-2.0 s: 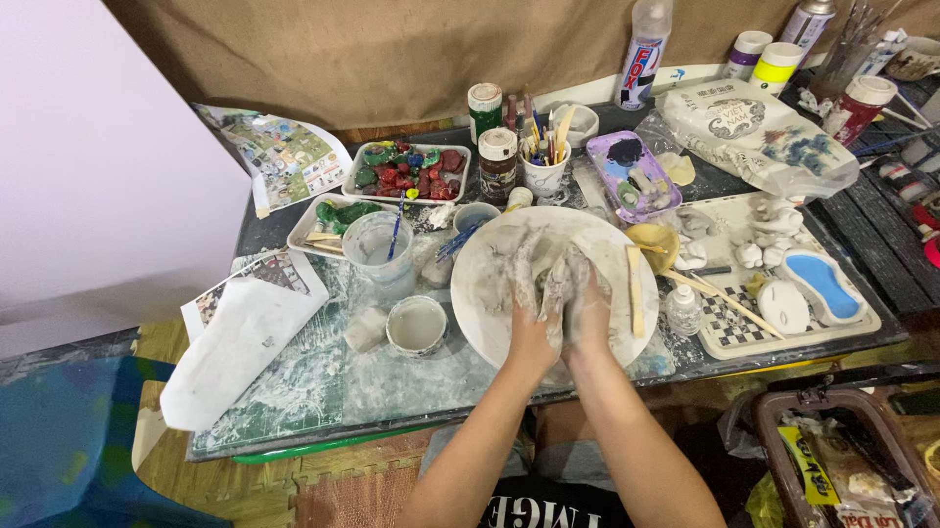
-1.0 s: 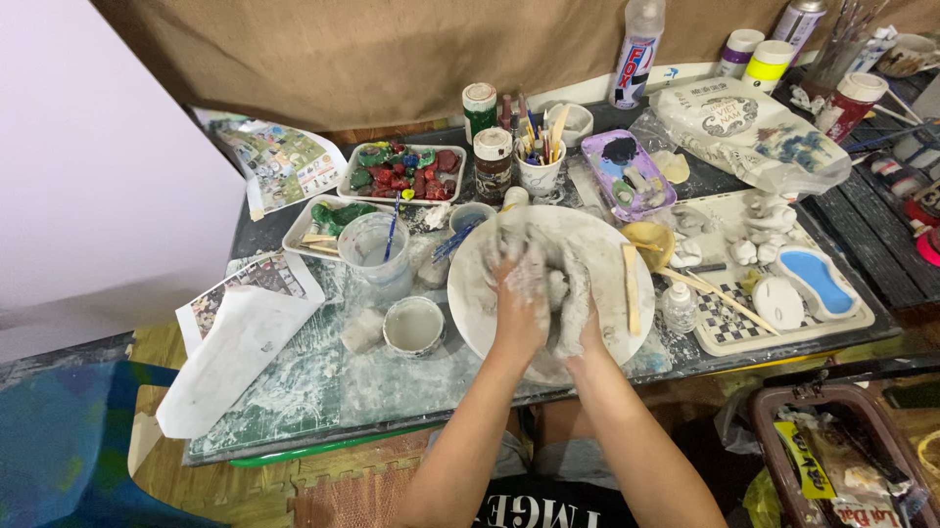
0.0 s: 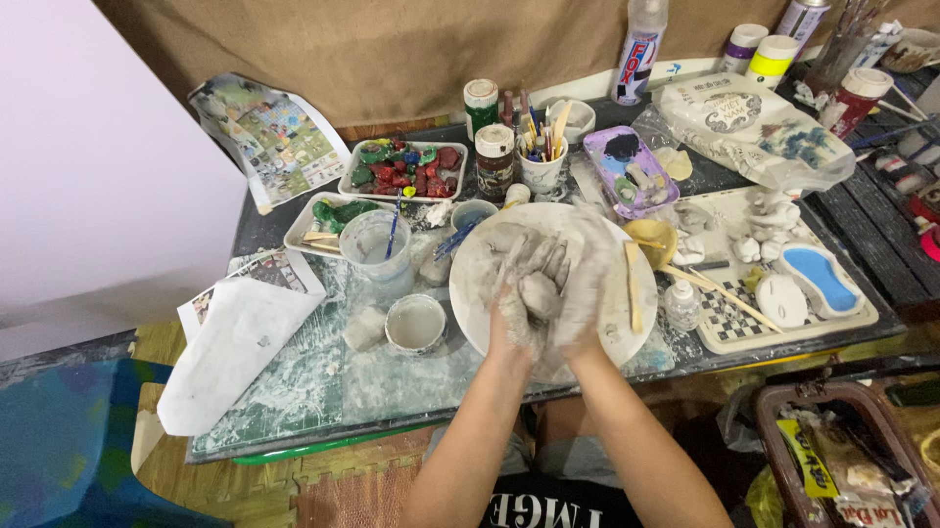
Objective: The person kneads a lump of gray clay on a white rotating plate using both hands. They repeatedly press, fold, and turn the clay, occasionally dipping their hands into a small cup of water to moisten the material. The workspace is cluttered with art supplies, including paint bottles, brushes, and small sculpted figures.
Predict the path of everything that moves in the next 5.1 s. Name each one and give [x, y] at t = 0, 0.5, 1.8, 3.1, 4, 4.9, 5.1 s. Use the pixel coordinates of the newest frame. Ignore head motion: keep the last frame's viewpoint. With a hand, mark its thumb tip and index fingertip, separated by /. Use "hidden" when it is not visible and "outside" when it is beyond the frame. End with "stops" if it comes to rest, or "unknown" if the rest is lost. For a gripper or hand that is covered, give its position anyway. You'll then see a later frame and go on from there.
kneadable lump of gray clay: [539, 295] [545, 297] [553, 309] [531, 314] [519, 323] [536, 319] [539, 310]
left hand: [525, 264]/[534, 236] [527, 272]/[537, 260] [521, 280]/[555, 275] [494, 268]/[535, 264] [487, 264]/[546, 261] [511, 292]/[543, 281] [539, 304]/[511, 241]
right hand: [561, 279]/[581, 238] [546, 276]/[535, 242] [539, 297]/[540, 274] [567, 328]/[533, 294] [512, 339]/[502, 273] [541, 333]/[524, 288] [548, 308]/[538, 251]

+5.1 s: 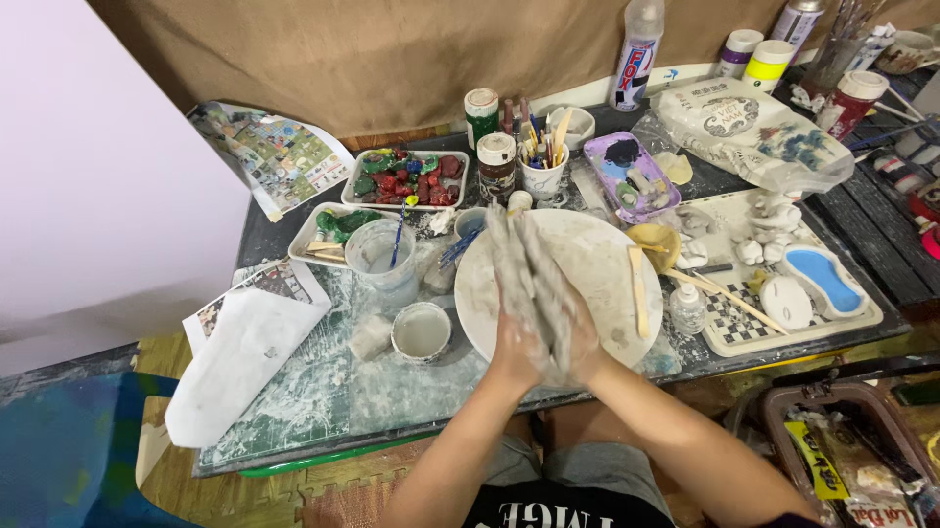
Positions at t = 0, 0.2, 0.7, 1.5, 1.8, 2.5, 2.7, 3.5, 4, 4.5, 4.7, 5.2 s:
kneadable lump of gray clay: [542, 317] [573, 322] [554, 324] [586, 303] [573, 306] [580, 316] [597, 323] [582, 315] [591, 298] [591, 307] [564, 297] [560, 324]
left hand: [542, 310]/[512, 248] [569, 300]/[539, 222] [502, 271]/[536, 250] [540, 295]/[541, 266] [571, 298]/[560, 268] [564, 311]/[558, 270] [578, 317]/[569, 277] [575, 312]/[559, 278] [579, 326]/[565, 280] [568, 325]/[559, 287] [560, 312]/[539, 282] [546, 300]/[558, 298]
right hand: [550, 314]/[539, 258] [559, 278]/[540, 250] [543, 332]/[529, 291] [597, 276]/[595, 262] [584, 291]/[582, 250] [628, 271]/[581, 255] [622, 286]/[581, 273] [621, 316]/[608, 263] [577, 310]/[594, 269] [627, 274]/[616, 282] [579, 343]/[584, 279] [599, 286]/[581, 268]

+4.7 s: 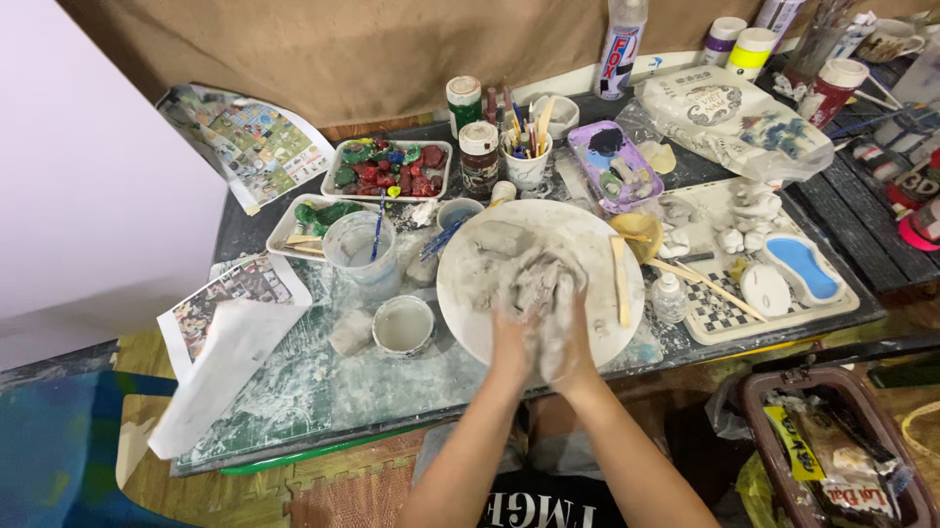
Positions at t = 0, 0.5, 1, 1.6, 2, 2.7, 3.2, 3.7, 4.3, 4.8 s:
kneadable lump of gray clay: [546, 293] [544, 320] [567, 317] [562, 312] [558, 314] [563, 303] [537, 306] [558, 304] [542, 312] [544, 311]
left hand: [543, 308]/[523, 278] [529, 296]/[542, 294] [560, 313]/[538, 275] [565, 299]/[558, 261] [559, 323]/[550, 282] [557, 313]/[523, 264] [515, 287]/[516, 275] [531, 325]/[532, 283] [547, 325]/[544, 284] [547, 330]/[532, 290]
right hand: [560, 339]/[565, 275] [581, 282]/[564, 264] [596, 270]/[573, 293] [611, 294]/[595, 250] [595, 275]/[570, 263] [612, 277]/[577, 265] [567, 292]/[594, 261] [541, 315]/[537, 297] [592, 302]/[557, 299] [572, 313]/[563, 300]

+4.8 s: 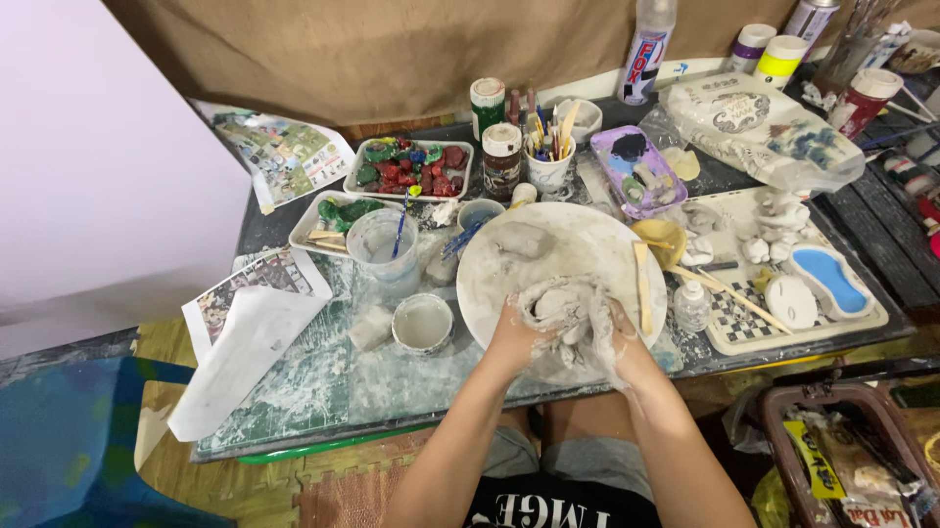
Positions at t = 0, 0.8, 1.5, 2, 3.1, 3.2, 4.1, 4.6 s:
kneadable lump of gray clay: [561, 308] [577, 308] [576, 296] [575, 305] [560, 299] [563, 297] [563, 293] [560, 288]
left hand: [565, 327]/[550, 286] [546, 322]/[537, 282] [558, 319]/[549, 268] [567, 336]/[563, 282] [559, 314]/[550, 292] [564, 321]/[552, 304] [552, 313]/[541, 286] [556, 298]/[553, 279]
right hand: [590, 311]/[580, 297] [583, 334]/[571, 306] [638, 258]/[570, 253] [604, 274]/[570, 265] [594, 302]/[569, 280] [593, 298]/[581, 278] [584, 287]/[582, 258] [574, 308]/[573, 292]

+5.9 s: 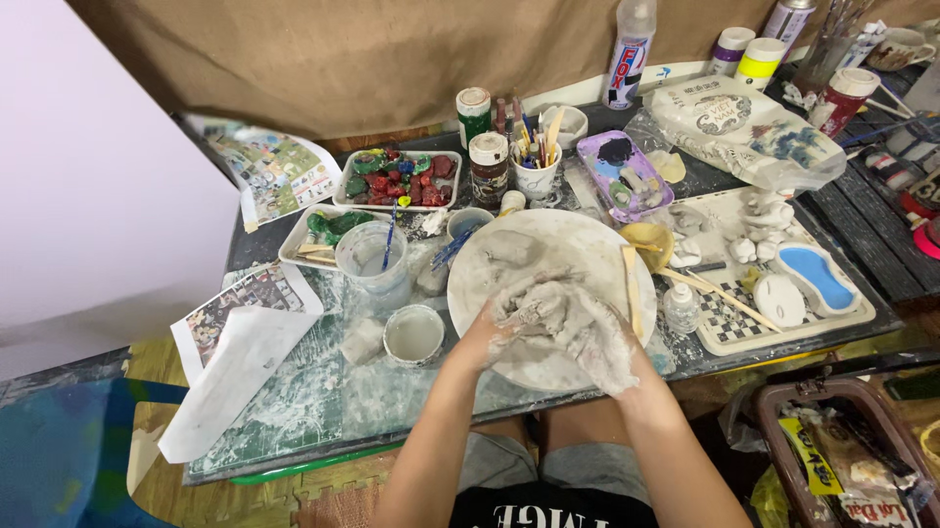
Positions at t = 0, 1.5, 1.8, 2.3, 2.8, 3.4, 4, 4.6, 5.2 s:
kneadable lump of gray clay: [551, 307] [569, 301] [569, 302] [570, 296] [569, 297] [562, 305] [545, 303] [567, 310] [566, 311]
left hand: [538, 322]/[544, 277] [550, 317]/[541, 275] [559, 332]/[547, 276] [549, 322]/[542, 284] [544, 309]/[532, 269] [541, 313]/[543, 287] [546, 343]/[524, 297] [549, 340]/[542, 300] [547, 332]/[540, 278]
right hand: [586, 297]/[560, 288] [623, 284]/[585, 261] [619, 264]/[576, 250] [610, 278]/[582, 269] [623, 276]/[582, 262] [567, 321]/[582, 266] [592, 327]/[599, 267] [582, 320]/[568, 298] [591, 298]/[584, 284]

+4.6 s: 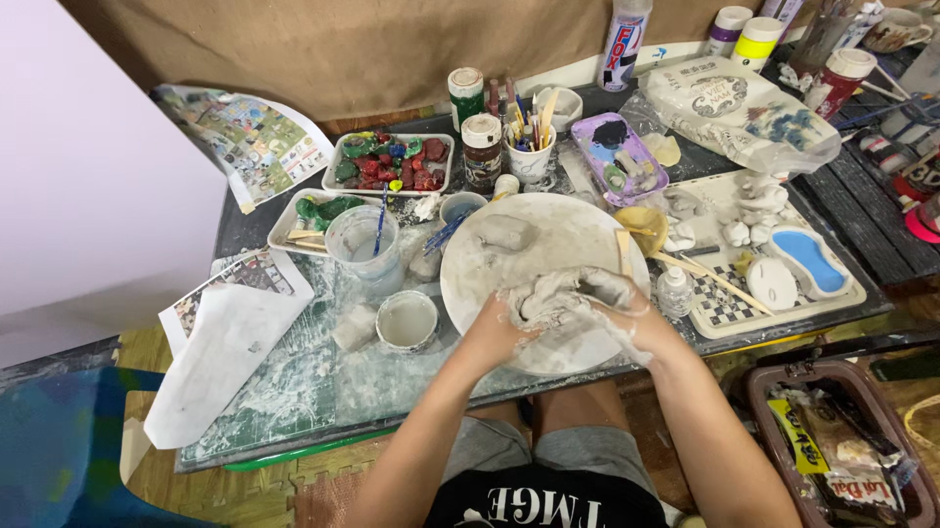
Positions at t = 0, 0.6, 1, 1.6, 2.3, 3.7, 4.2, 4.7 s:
kneadable lump of gray clay: [564, 299] [562, 300] [561, 318] [559, 304] [561, 303] [569, 298] [568, 290] [558, 289]
left hand: [545, 329]/[538, 289] [543, 321]/[537, 267] [546, 311]/[557, 284] [541, 318]/[529, 288] [533, 328]/[535, 300] [551, 316]/[549, 296] [543, 306]/[543, 261] [547, 302]/[548, 273]
right hand: [579, 309]/[565, 286] [588, 286]/[581, 272] [583, 331]/[573, 316] [586, 300]/[574, 293] [581, 287]/[579, 269] [592, 307]/[581, 268] [584, 317]/[572, 287] [568, 337]/[555, 299]

